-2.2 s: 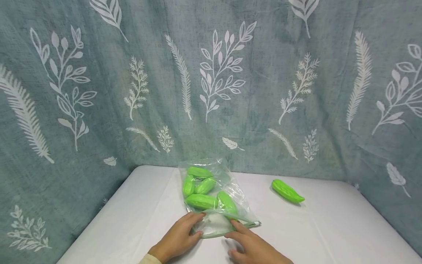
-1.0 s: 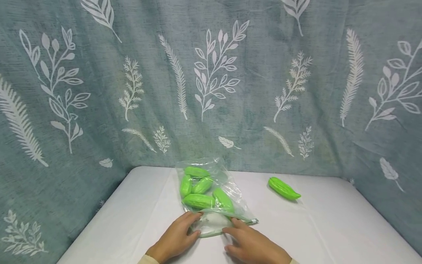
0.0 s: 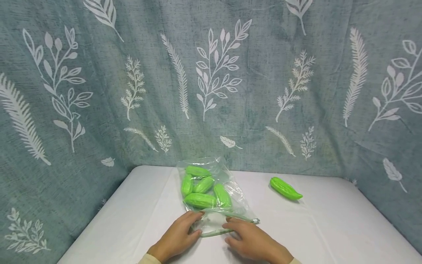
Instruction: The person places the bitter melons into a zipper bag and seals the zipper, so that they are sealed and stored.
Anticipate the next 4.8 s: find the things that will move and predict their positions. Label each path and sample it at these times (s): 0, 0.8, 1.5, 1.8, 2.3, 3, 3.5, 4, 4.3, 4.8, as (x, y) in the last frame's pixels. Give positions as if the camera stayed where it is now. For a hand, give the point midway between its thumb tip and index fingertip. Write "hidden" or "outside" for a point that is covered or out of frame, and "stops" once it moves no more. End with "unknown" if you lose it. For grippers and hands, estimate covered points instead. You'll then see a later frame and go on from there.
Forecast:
right hand: (228, 228) (260, 199) (277, 196) (287, 192) (300, 189) (305, 188) (301, 187) (295, 185) stops

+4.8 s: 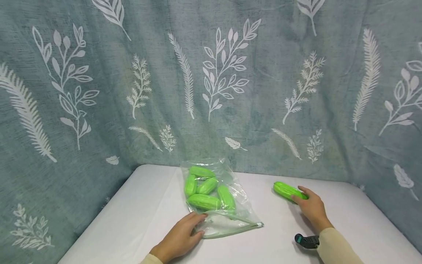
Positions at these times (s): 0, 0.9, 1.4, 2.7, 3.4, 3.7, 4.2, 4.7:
green bitter melon: (290, 193) (292, 192) (291, 193) (280, 198) (268, 208) (266, 210) (263, 213) (259, 220)
right hand: (297, 188) (300, 190) (298, 192) (286, 197) (274, 207) (271, 208) (268, 210) (264, 217)

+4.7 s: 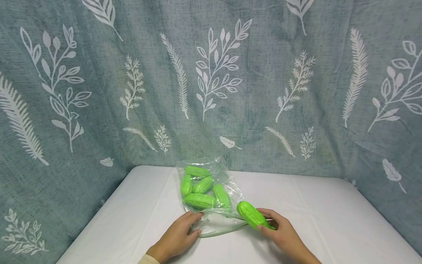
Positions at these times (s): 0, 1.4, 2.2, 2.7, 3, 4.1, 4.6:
green bitter melon: (254, 217) (244, 232) (245, 230) (243, 229) (240, 229) (232, 220) (231, 216)
right hand: (259, 214) (249, 228) (249, 227) (247, 227) (245, 228) (238, 228) (237, 224)

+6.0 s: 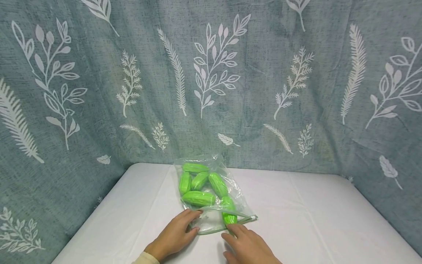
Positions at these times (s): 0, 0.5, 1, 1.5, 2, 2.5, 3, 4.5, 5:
green bitter melon: (229, 210) (230, 208) (230, 205) (230, 203) (230, 201) (230, 200) (231, 200) stops
right hand: (228, 239) (229, 238) (230, 235) (230, 234) (230, 233) (229, 237) (230, 237) (262, 214) (259, 212)

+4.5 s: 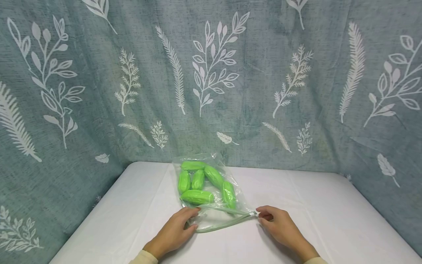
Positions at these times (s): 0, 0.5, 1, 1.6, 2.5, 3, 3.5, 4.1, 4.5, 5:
left hand: (205, 214) (205, 214) (204, 214) (205, 214) (221, 208) (236, 204) (249, 206) (255, 207) stops

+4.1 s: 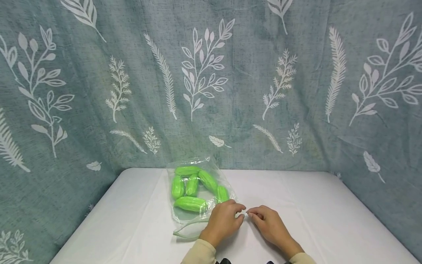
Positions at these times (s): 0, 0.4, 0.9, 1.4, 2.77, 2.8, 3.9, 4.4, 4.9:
left hand: (248, 209) (249, 210) (249, 210) (249, 209) (246, 210) (246, 210) (241, 212) (239, 213) (236, 213)

